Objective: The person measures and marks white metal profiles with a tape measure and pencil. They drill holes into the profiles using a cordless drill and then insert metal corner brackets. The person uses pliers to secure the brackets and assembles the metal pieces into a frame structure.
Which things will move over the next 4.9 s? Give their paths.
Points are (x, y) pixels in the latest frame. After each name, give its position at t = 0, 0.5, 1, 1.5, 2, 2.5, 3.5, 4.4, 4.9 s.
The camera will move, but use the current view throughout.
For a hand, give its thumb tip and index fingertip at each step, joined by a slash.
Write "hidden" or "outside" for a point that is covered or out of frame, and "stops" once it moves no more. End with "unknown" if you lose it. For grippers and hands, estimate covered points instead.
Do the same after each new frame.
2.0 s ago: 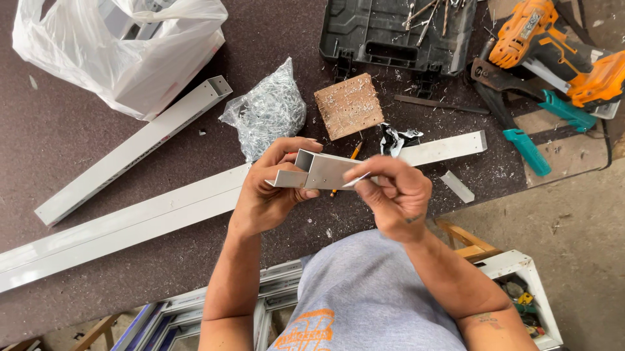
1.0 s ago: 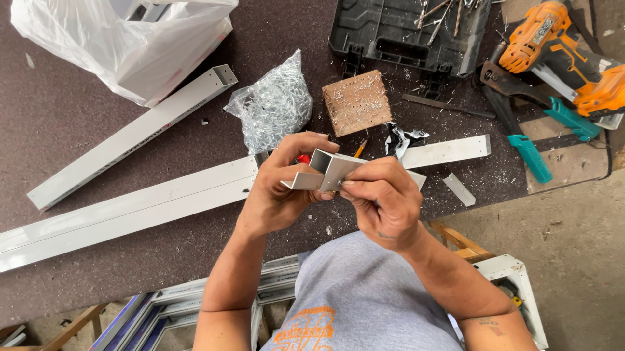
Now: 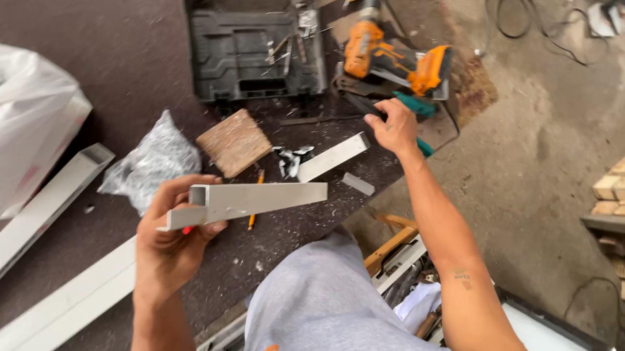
long white metal tube with bracket: (249, 200) (284, 208) (376, 208) (397, 219) (416, 218) (418, 208) (424, 207) (422, 204) (437, 194)
rivet pliers with teal handles: (379, 102) (429, 155) (493, 233) (504, 261) (428, 218) (508, 266) (476, 242) (523, 265) (485, 239)
silver pop rivet: (237, 212) (284, 216) (385, 201) (406, 211) hidden hidden hidden hidden hidden
left hand: (225, 223)/(220, 210) (271, 226)/(266, 209) (367, 210)/(365, 201) (396, 217)/(399, 207) (420, 223)/(422, 218) (412, 215)/(422, 212) (431, 214)/(430, 207) (424, 205)/(419, 197) (443, 200)/(441, 194)
right hand: (366, 120)/(375, 111) (432, 155)/(431, 140) (477, 217)/(413, 181) (471, 252)/(427, 222) (419, 228)/(408, 220) (485, 230)/(406, 237) (455, 281)/(392, 258) (509, 273)/(409, 255) (440, 279)/(403, 259)

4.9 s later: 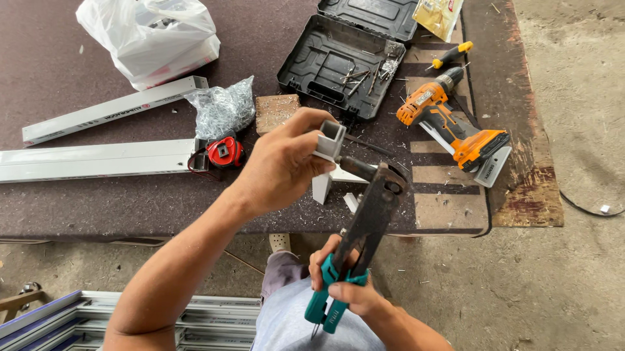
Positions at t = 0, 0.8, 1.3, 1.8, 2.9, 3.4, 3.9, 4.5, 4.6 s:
long white metal tube with bracket: (327, 156) (331, 158) (331, 152) (326, 156) (326, 154) (321, 164) (321, 160) (314, 160) (298, 154)
rivet pliers with teal handles: (361, 234) (358, 228) (356, 230) (352, 231) (344, 237) (357, 243) (355, 240) (432, 246) (451, 262)
left hand: (334, 169)/(328, 156) (334, 166)/(335, 155) (337, 163)/(336, 151) (329, 156)/(330, 144) (330, 160)/(329, 148) (328, 158)/(329, 146) (329, 164)/(326, 150) (308, 161)/(309, 148) (295, 161)/(294, 144)
right hand: (334, 291)/(320, 258) (356, 299)/(325, 238) (362, 296)/(300, 262) (328, 296)/(306, 264) (386, 306)/(296, 270) (376, 307)/(316, 257) (353, 312)/(309, 280) (399, 293)/(399, 271) (432, 313)/(429, 285)

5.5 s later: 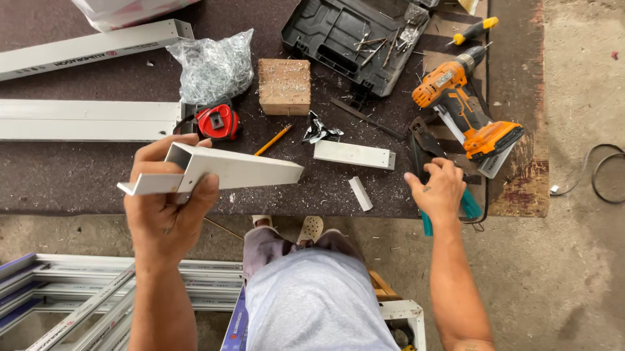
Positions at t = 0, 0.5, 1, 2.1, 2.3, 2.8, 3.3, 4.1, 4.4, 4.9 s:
long white metal tube with bracket: (225, 171) (208, 180) (205, 163) (193, 167) (192, 167) (206, 161) (247, 185) (266, 192) (259, 182) (273, 187)
silver pop rivet: hidden hidden hidden hidden hidden (225, 81) (253, 175) (267, 196) (255, 189) (271, 185)
left hand: (214, 180)/(188, 172) (198, 203)/(181, 192) (194, 166)/(152, 145) (173, 167)/(141, 151) (178, 168)/(143, 140) (201, 163)/(169, 119) (249, 180)/(232, 168) (265, 195)/(254, 182) (250, 185)/(237, 174) (261, 179)/(248, 155)
right hand: (408, 178)/(426, 165) (368, 147)/(371, 138) (303, 147)/(304, 136) (216, 74)/(214, 71) (221, 84)/(220, 82) (234, 74)/(235, 68) (258, 179)/(267, 172) (366, 171)/(376, 142) (377, 203)/(379, 193) (408, 175)/(442, 147)

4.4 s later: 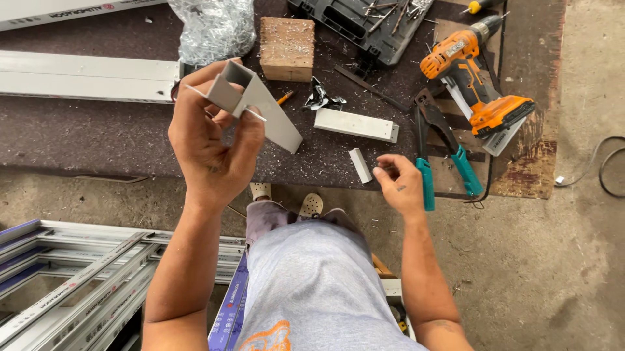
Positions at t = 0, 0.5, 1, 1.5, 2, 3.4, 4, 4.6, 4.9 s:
long white metal tube with bracket: (259, 107) (273, 116) (285, 106) (295, 115) (309, 133) (290, 110) (310, 113) (263, 110) (274, 107)
rivet pliers with teal handles: (439, 144) (438, 146) (417, 211) (354, 214) (359, 187) (340, 196) (331, 214) (325, 177) (330, 192)
silver pop rivet: (254, 114) (270, 113) (293, 121) (320, 130) hidden hidden hidden hidden hidden
left hand: (249, 110)/(237, 95) (261, 108)/(249, 75) (298, 115)/(286, 81) (309, 133)/(299, 95) (350, 185)/(323, 117) (321, 129)/(285, 92) (336, 138)/(306, 108) (297, 112)/(261, 87) (305, 106)/(272, 86)
right hand: (377, 170)/(379, 161) (410, 147)/(447, 120) (427, 239)/(417, 167) (372, 232)/(358, 169) (387, 203)/(374, 166) (353, 274)/(314, 237) (332, 285)/(273, 240) (360, 242)/(357, 186) (344, 267)/(313, 186)

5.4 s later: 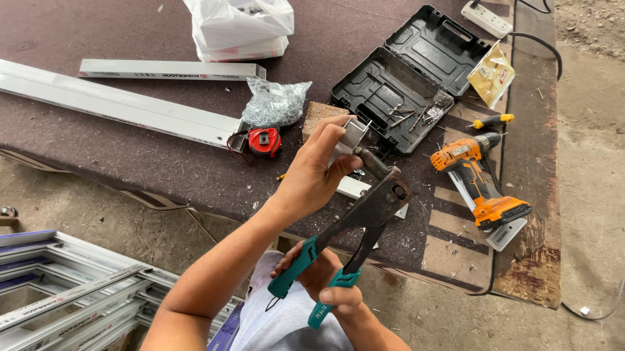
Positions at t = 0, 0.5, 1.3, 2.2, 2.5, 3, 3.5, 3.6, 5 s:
long white metal tube with bracket: (349, 141) (334, 154) (353, 158) (312, 147) (314, 145) (253, 138) (251, 203) (258, 206) (260, 213)
rivet pliers with teal handles: (353, 229) (349, 223) (362, 240) (428, 239) (454, 241) (439, 232) stops
small metal angle bracket: (368, 233) (368, 233) (368, 233) (368, 233) (368, 233) (368, 233) (376, 224) stops
left hand: (360, 157)/(346, 139) (346, 156)/(344, 135) (359, 173)/(355, 156) (318, 132)/(317, 113) (310, 128)/(287, 88) (240, 124)/(230, 103) (299, 225)/(307, 203) (307, 232)/(315, 214) (308, 230)/(308, 205)
right hand: (326, 296)/(298, 252) (331, 280)/(315, 236) (393, 302)/(305, 254) (427, 292)/(430, 260) (450, 275)/(464, 261) (407, 244)/(425, 232) (384, 247)/(387, 236) (381, 238)/(389, 225) (404, 242)/(429, 215)

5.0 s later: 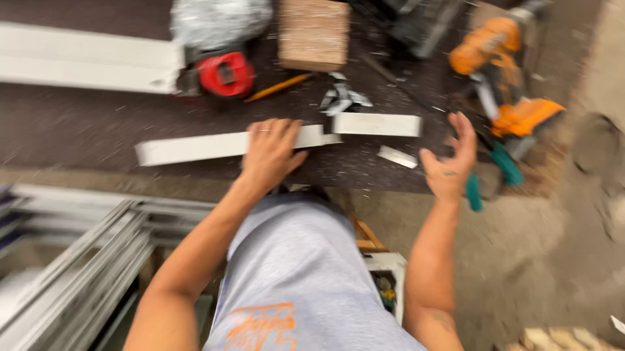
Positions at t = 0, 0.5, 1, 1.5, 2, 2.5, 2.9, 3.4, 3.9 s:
short white metal tube: (377, 125) (365, 127) (366, 131) stops
left hand: (304, 154)/(298, 121) (300, 150)/(302, 120) (302, 149)/(304, 119) (324, 148)/(315, 122) (325, 147)/(323, 119) (321, 154)/(321, 123) (321, 151)/(321, 125) stops
right hand: (424, 152)/(461, 116) (370, 138)/(379, 113) (361, 143)/(363, 121) (353, 144)/(355, 123) stops

